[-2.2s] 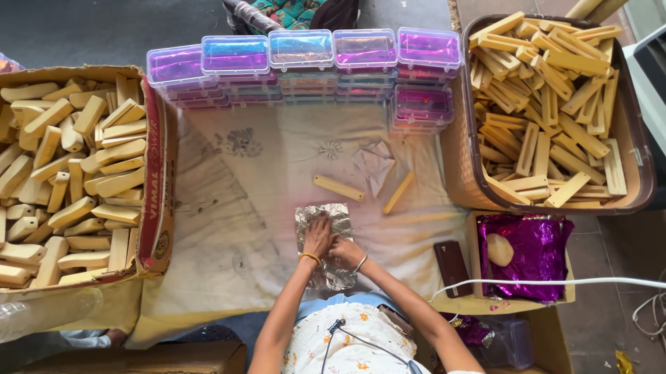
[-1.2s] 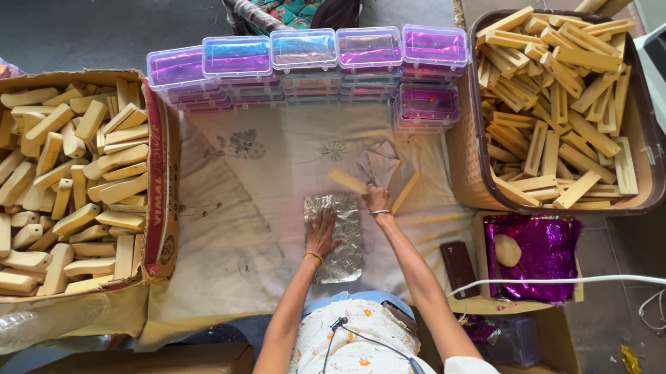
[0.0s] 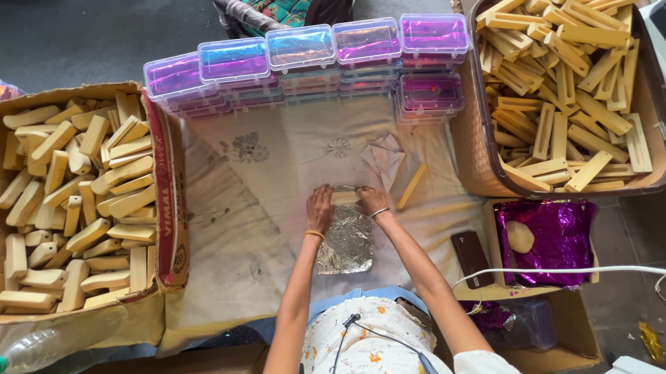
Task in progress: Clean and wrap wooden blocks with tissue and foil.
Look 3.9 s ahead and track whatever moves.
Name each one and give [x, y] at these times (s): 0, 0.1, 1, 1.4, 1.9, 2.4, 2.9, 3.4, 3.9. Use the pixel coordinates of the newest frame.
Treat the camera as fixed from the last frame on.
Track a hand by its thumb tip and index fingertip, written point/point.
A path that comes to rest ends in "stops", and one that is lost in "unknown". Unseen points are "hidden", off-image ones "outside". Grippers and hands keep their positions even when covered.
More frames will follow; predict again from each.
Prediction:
silver and orange foil sheet: [344, 233] [346, 233] [349, 232] [351, 233] [348, 220] [349, 229] stops
left hand: [335, 206]/[331, 187] [334, 207]/[332, 185] [330, 208]/[331, 187] [332, 207]/[333, 197] [329, 202]/[331, 197] [335, 226]/[337, 214] [336, 227]/[334, 209] [343, 203]/[338, 192] [337, 201]/[339, 196]
right hand: [357, 203]/[356, 190] [357, 204]/[356, 191] [350, 207]/[349, 191] [351, 209]/[352, 195] [347, 203]/[351, 196] [349, 206]/[349, 194] [350, 209]/[346, 196] [349, 208]/[345, 196] [348, 214]/[348, 198]

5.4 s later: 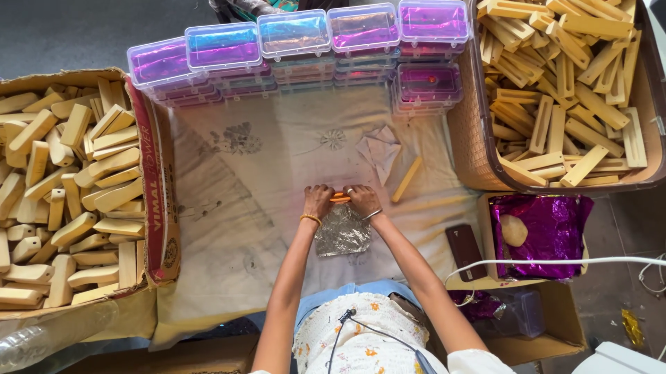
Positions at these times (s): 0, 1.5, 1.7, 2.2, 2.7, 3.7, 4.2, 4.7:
silver and orange foil sheet: [341, 225] [335, 217] [337, 219] [338, 214] [333, 204] [333, 220] [338, 160] [339, 131]
left hand: [332, 202]/[333, 193] [328, 218]/[322, 197] [326, 221]/[331, 201] [327, 224]/[333, 205] [326, 230]/[334, 210] [331, 243]/[336, 229] [329, 250]/[335, 233] [319, 256]/[328, 239]
right hand: [347, 201]/[345, 189] [338, 208]/[337, 194] [338, 208]/[339, 193] [338, 209]/[340, 192] [340, 207]/[344, 195] [345, 224]/[345, 212] [343, 172]/[350, 159] [339, 143]/[353, 129]

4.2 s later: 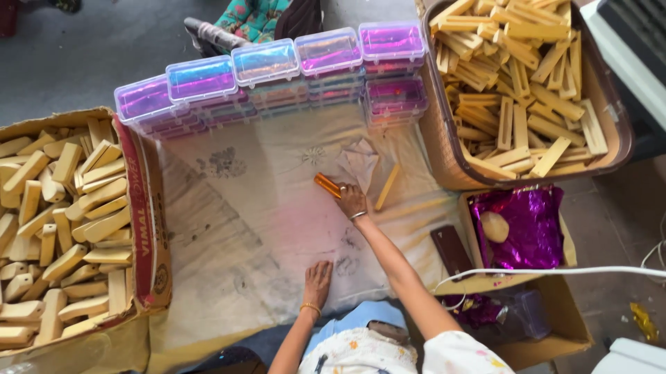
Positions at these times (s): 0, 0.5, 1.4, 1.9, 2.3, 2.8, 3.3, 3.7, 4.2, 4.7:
silver and orange foil sheet: [329, 186] [327, 158] [326, 172] stops
white tissue: [359, 162] [359, 162] [359, 162] [359, 162] [359, 162] [359, 162] [359, 162] [359, 162] [350, 177] [321, 206]
wooden block with hole: hidden hidden hidden hidden hidden [504, 94] [413, 158] [329, 225] [296, 248] [296, 248]
left hand: [325, 278]/[330, 260] [316, 285]/[324, 266] [324, 236]/[330, 247] [327, 236]/[333, 247] [330, 237]/[336, 247] [329, 234]/[335, 244] [334, 221]/[346, 220] [315, 236]/[313, 230] [289, 238]/[282, 227] [310, 217]/[306, 206]
right hand: [334, 198]/[340, 184] [327, 170]/[340, 155] [472, 151]/[485, 132] [462, 138]/[485, 114] [460, 125]/[459, 95] [470, 100]/[474, 95] [372, 193]/[376, 185] [346, 217]/[339, 212] [358, 183]/[361, 182] [331, 198]/[330, 197]

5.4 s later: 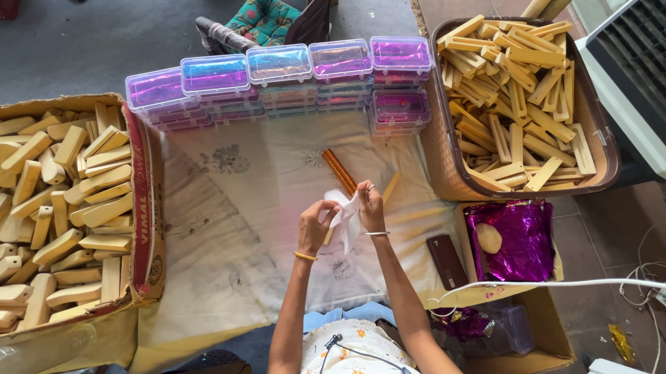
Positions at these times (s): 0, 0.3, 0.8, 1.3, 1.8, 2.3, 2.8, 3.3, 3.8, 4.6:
white tissue: [347, 214] [344, 206] [338, 187] [335, 209] [350, 199] [345, 201] [320, 195] [319, 215] [333, 198] [325, 204]
left hand: [339, 208]/[335, 205] [346, 212]/[336, 199] [324, 201]/[322, 195] [317, 201]/[311, 195] [346, 221]/[331, 181] [316, 208]/[308, 204] [300, 195]/[321, 202] [302, 197]/[303, 184] [322, 209]/[323, 207] [317, 210]/[309, 202]
right hand: [362, 185]/[357, 193] [346, 194]/[347, 188] [338, 198]/[332, 194] [340, 195]/[345, 189] [344, 207]/[344, 202] [367, 181]/[366, 181] [315, 214]/[319, 189] [326, 210]/[320, 194] [351, 185]/[342, 182] [333, 208]/[333, 195]

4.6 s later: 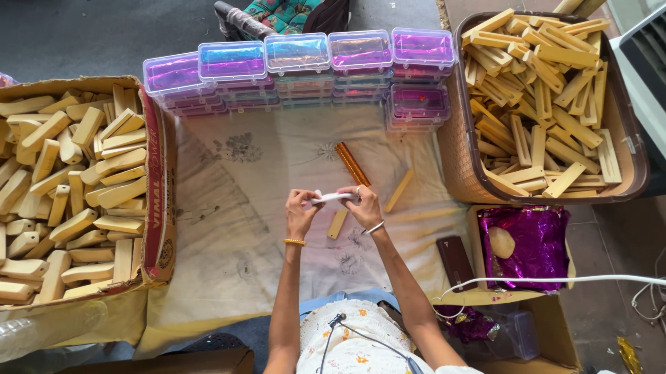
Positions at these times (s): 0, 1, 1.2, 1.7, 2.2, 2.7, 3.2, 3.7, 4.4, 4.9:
white tissue: [332, 197] [358, 219] [388, 204] [334, 209] [335, 206] [326, 212] [293, 218] [307, 225] [324, 224] [320, 219]
wooden block with hole: [338, 221] [338, 204] [341, 207] [353, 215] [347, 218] [340, 221] [304, 230] [294, 225] [312, 224] [305, 225]
left hand: [324, 203]/[316, 195] [339, 221]/[329, 212] [334, 227]/[324, 214] [332, 210]/[324, 207] [320, 206]/[320, 202] [312, 207]/[313, 208] [295, 215]/[293, 216] [294, 213]/[293, 215] [300, 212]/[303, 214] [300, 213]/[301, 207]
right hand: [340, 202]/[341, 189] [364, 215]/[368, 211] [388, 205]/[392, 205] [330, 236]/[338, 217] [330, 223]/[330, 215] [313, 224]/[314, 205] [282, 235]/[297, 209] [305, 227]/[310, 216] [315, 226]/[327, 221] [321, 221]/[322, 215]

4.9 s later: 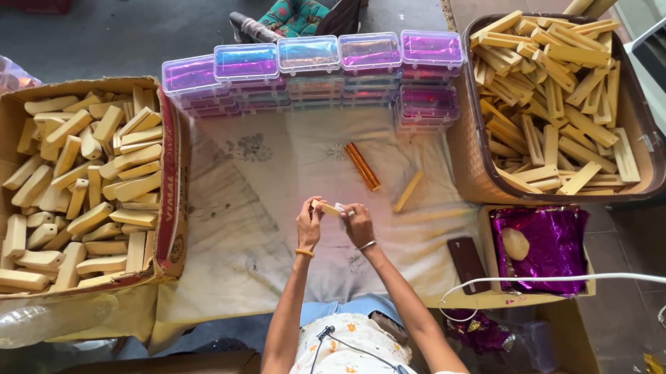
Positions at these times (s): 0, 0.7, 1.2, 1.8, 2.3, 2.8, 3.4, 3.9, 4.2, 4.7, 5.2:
white tissue: [340, 209] [349, 206] [349, 208] [352, 206] [339, 208] [338, 209] [334, 200] [337, 203] [343, 207] [336, 203] [353, 200]
wooden block with hole: [329, 209] [342, 207] [335, 206] [336, 207] [332, 208] [331, 210] [333, 209] [337, 210] [339, 213] [343, 209] [327, 206]
left hand: [320, 202]/[320, 197] [337, 210]/[338, 191] [326, 210]/[318, 187] [329, 211]/[316, 191] [337, 209]/[319, 190] [337, 211]/[318, 191] [326, 214]/[321, 195] [330, 215]/[327, 194] [329, 212]/[326, 192] [342, 211]/[331, 197] [314, 201]/[309, 198]
right hand: [341, 211]/[342, 205] [349, 211]/[346, 205] [347, 212]/[344, 206] [343, 223]/[343, 207] [331, 232]/[335, 207] [332, 225]/[332, 208] [337, 211]/[334, 201] [340, 211]/[341, 204] [345, 213]/[347, 208] [342, 210]/[342, 204] [356, 207]/[356, 200]

